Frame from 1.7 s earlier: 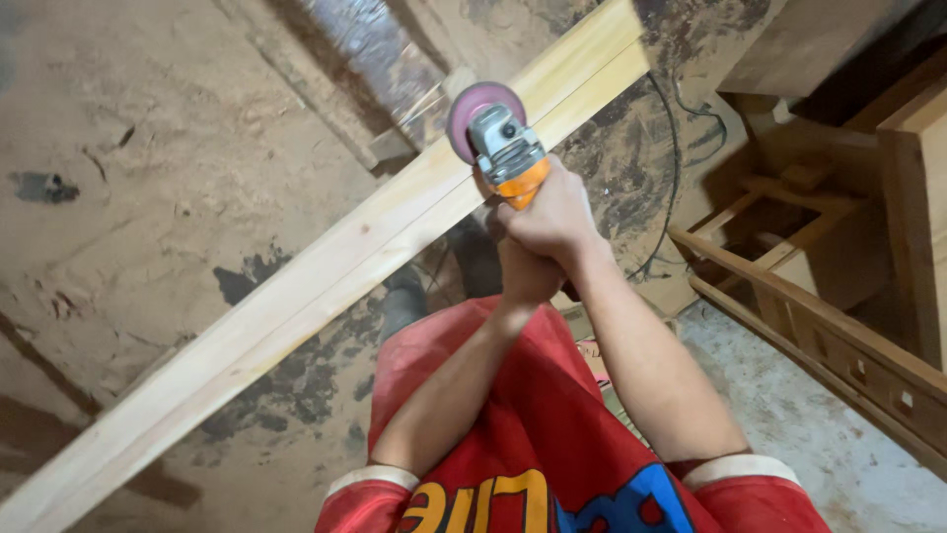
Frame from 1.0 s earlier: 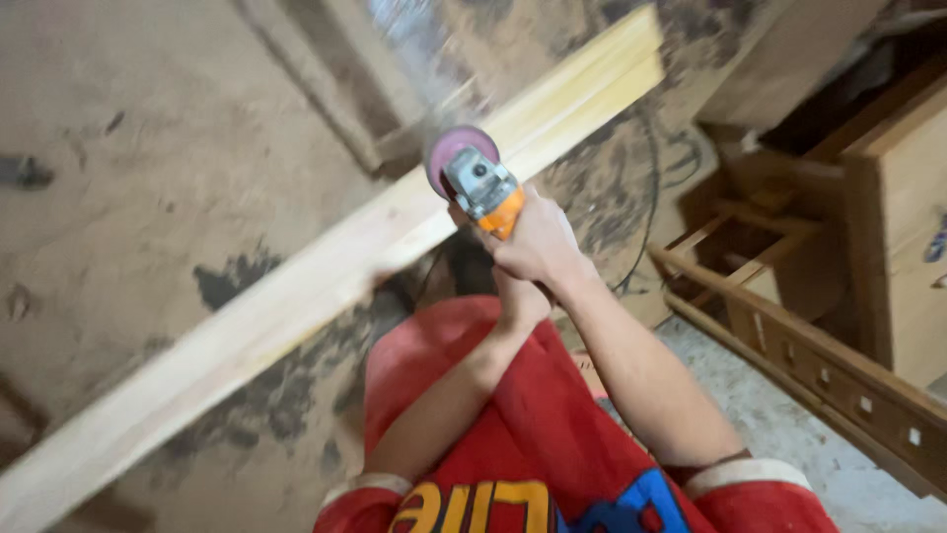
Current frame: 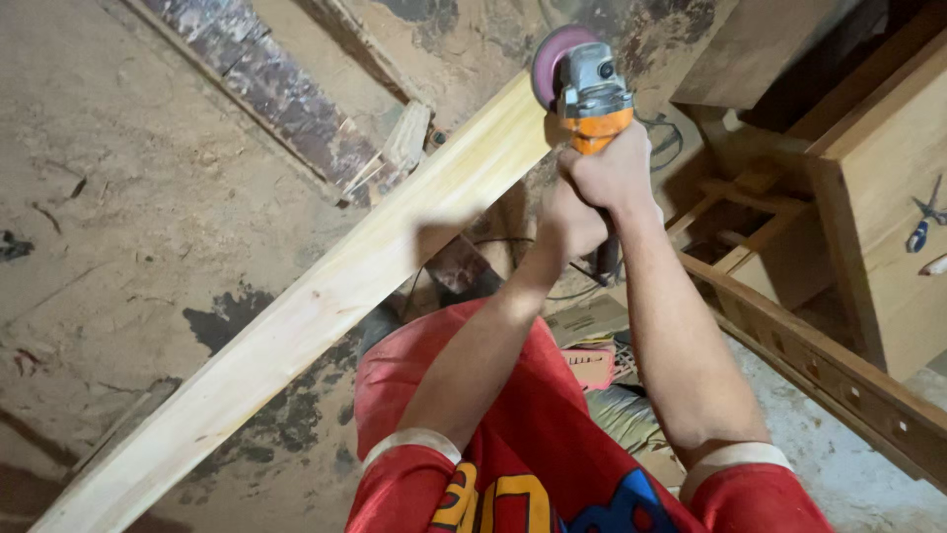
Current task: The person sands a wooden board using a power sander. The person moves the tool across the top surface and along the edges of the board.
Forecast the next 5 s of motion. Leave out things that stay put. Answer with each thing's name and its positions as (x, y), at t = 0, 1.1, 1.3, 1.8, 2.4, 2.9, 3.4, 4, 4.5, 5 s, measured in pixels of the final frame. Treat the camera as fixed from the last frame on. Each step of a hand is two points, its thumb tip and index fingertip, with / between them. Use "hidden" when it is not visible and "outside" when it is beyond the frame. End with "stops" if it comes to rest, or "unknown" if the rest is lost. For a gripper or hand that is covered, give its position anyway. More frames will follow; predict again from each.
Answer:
orange angle grinder with sanding disc: (593, 104) (307, 316) (388, 277) (554, 147) (613, 234) (231, 521) outside outside outside outside
left hand: (615, 210)/(572, 158) (447, 362)/(385, 314) (494, 340)/(430, 291) (609, 249)/(552, 181) (580, 343)/(538, 234) outside outside outside outside outside
right hand: (564, 148)/(579, 128) (329, 353)/(333, 319) (398, 319)/(409, 286) (547, 193)/(559, 162) (591, 269)/(598, 220) (275, 530)/(255, 444) outside outside outside outside

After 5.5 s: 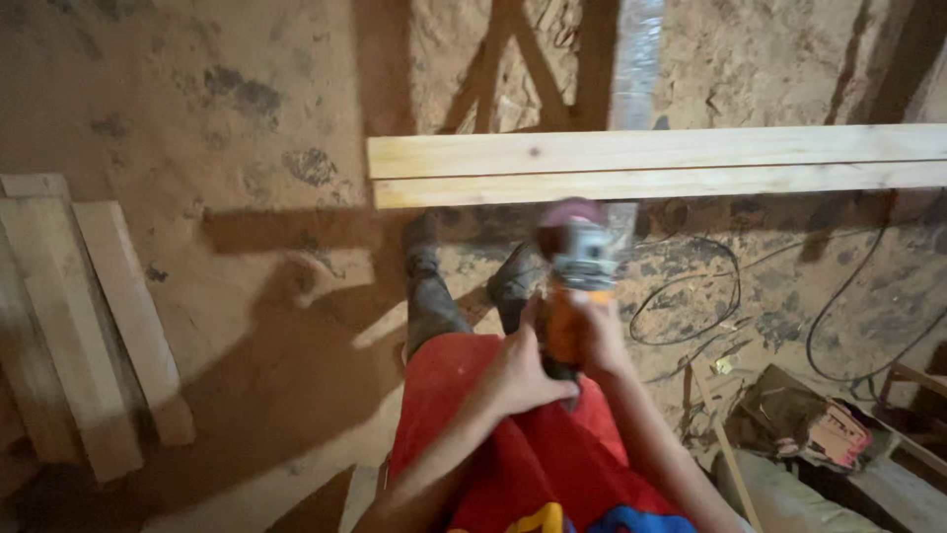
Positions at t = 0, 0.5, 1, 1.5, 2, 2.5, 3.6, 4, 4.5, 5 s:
orange angle grinder with sanding disc: (576, 284) (412, 268) (493, 278) (571, 259) (407, 272) (477, 270) (617, 266) (580, 268) (404, 288) (443, 290)
left hand: (565, 405)/(537, 314) (475, 326)/(427, 291) (538, 344)/(508, 307) (568, 347)/(544, 299) (461, 329)/(412, 293) (493, 358)/(462, 308) (648, 341)/(604, 292) (609, 335)/(565, 284) (450, 341)/(409, 308) (488, 346)/(446, 308)
right hand: (574, 299)/(561, 299) (398, 286)/(412, 298) (486, 292)/(488, 303) (570, 264)/(556, 268) (401, 284)/(402, 291) (474, 274)/(463, 284) (619, 282)/(607, 287) (583, 289)/(574, 287) (398, 307)/(398, 283) (442, 310)/(444, 287)

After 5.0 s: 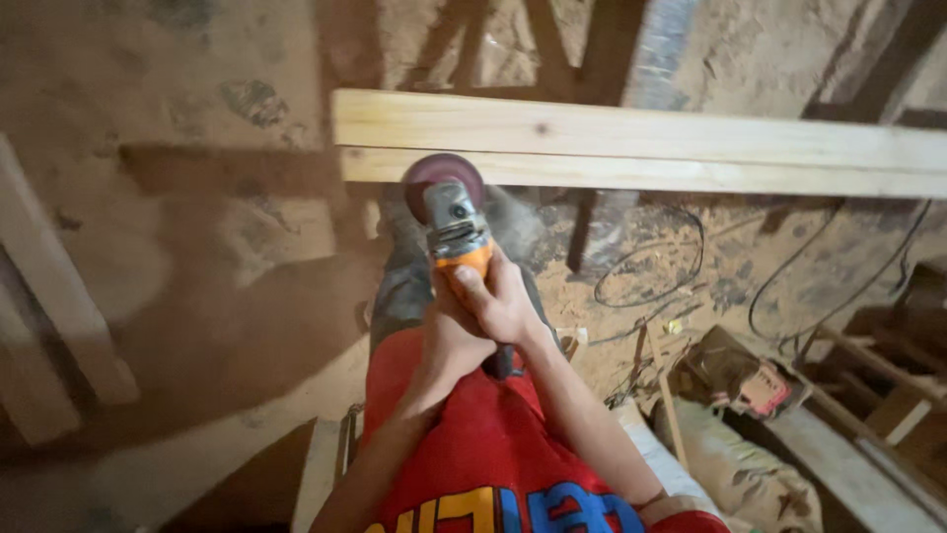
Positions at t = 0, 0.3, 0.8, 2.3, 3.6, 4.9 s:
orange angle grinder with sanding disc: (459, 244) (570, 259) (705, 266) (659, 237) (709, 227) (779, 239)
left hand: (502, 306)/(459, 263) (594, 321)/(556, 278) (723, 329)/(686, 281) (688, 305)/(657, 267) (733, 296)/(709, 253) (802, 303)/(769, 250)
right hand: (460, 267)/(460, 241) (574, 279)/(568, 256) (708, 285)/(698, 266) (676, 257)/(663, 235) (715, 249)/(701, 236) (782, 257)/(771, 241)

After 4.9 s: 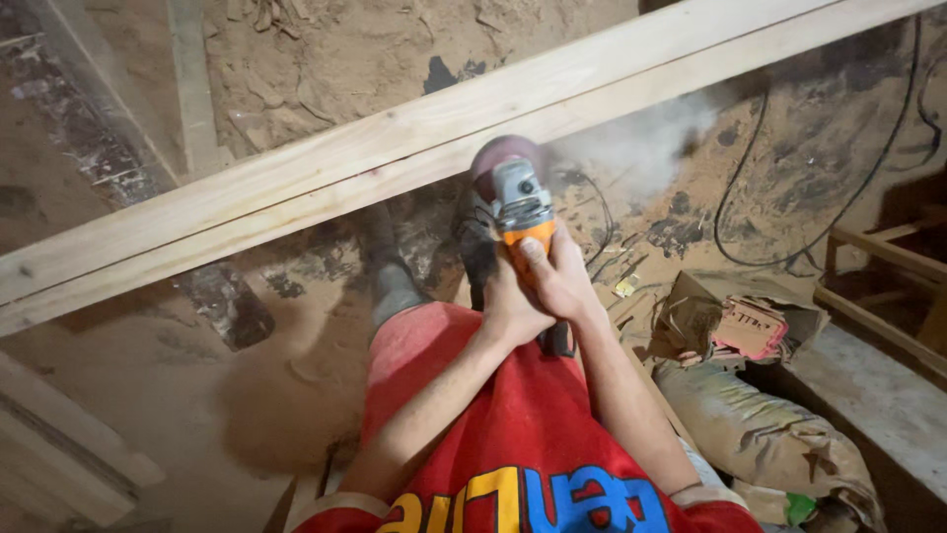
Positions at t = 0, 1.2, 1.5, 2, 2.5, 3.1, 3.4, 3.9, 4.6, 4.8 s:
orange angle grinder with sanding disc: (525, 219) (403, 245) (454, 230) (574, 196) (522, 221) (318, 271) (424, 252) (608, 205) (689, 163) (550, 214)
left hand: (570, 285)/(521, 234) (463, 304)/(409, 261) (512, 301)/(457, 248) (616, 280)/(558, 219) (566, 291)/(517, 238) (398, 301)/(369, 276) (489, 299)/(446, 266) (665, 268)/(612, 215) (714, 247)/(664, 190) (627, 260)/(588, 219)
right hand: (529, 240)/(530, 220) (410, 267)/(410, 247) (462, 249)/(463, 230) (583, 217)/(573, 203) (530, 246)/(529, 223) (331, 291)/(349, 270) (437, 271)/(442, 246) (621, 229)/(618, 198) (692, 188)/(677, 176) (563, 231)/(565, 210)

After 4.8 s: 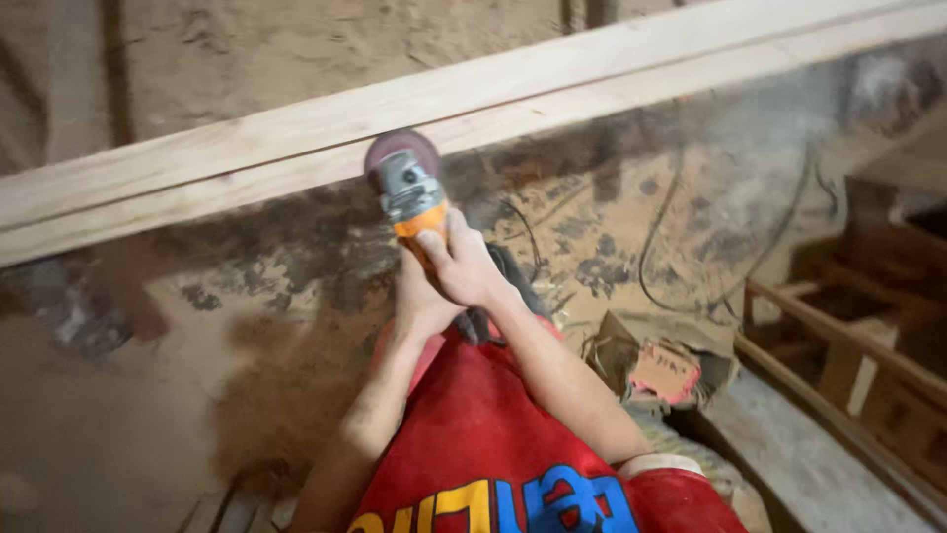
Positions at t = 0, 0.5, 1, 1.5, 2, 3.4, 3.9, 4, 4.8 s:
orange angle grinder with sanding disc: (417, 210) (383, 216) (428, 201) (534, 178) (362, 223) (648, 183) (452, 219) (473, 204) (780, 124)
left hand: (489, 262)/(455, 218) (443, 276)/(398, 235) (484, 277)/(427, 225) (546, 274)/(503, 202) (434, 281)/(379, 232) (640, 273)/(602, 193) (533, 271)/(467, 222) (548, 267)/(480, 219) (811, 222)/(746, 155)
right hand: (429, 228)/(440, 208) (392, 236)/(400, 215) (437, 222)/(442, 203) (542, 203)/(529, 193) (380, 246)/(391, 222) (650, 208)/(637, 192) (468, 234)/(479, 214) (487, 230)/(496, 209) (792, 149)/(775, 137)

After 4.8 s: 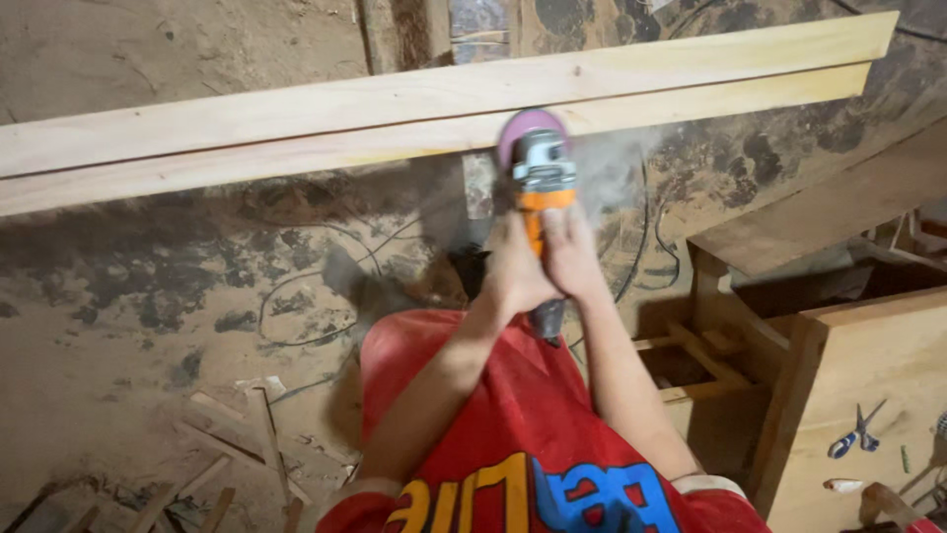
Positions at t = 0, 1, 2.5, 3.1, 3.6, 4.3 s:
orange angle grinder with sanding disc: (543, 187) (284, 245) (550, 224) (305, 232) (578, 226) (709, 204)
left hand: (569, 276)/(522, 212) (354, 300)/(301, 260) (584, 287)/(551, 240) (404, 281)/(349, 244) (635, 300)/(583, 240) (738, 272)/(686, 223)
right hand: (551, 210)/(546, 198) (294, 267)/(319, 251) (552, 247)/(552, 227) (327, 256)/(354, 235) (589, 246)/(585, 230) (732, 222)/(718, 205)

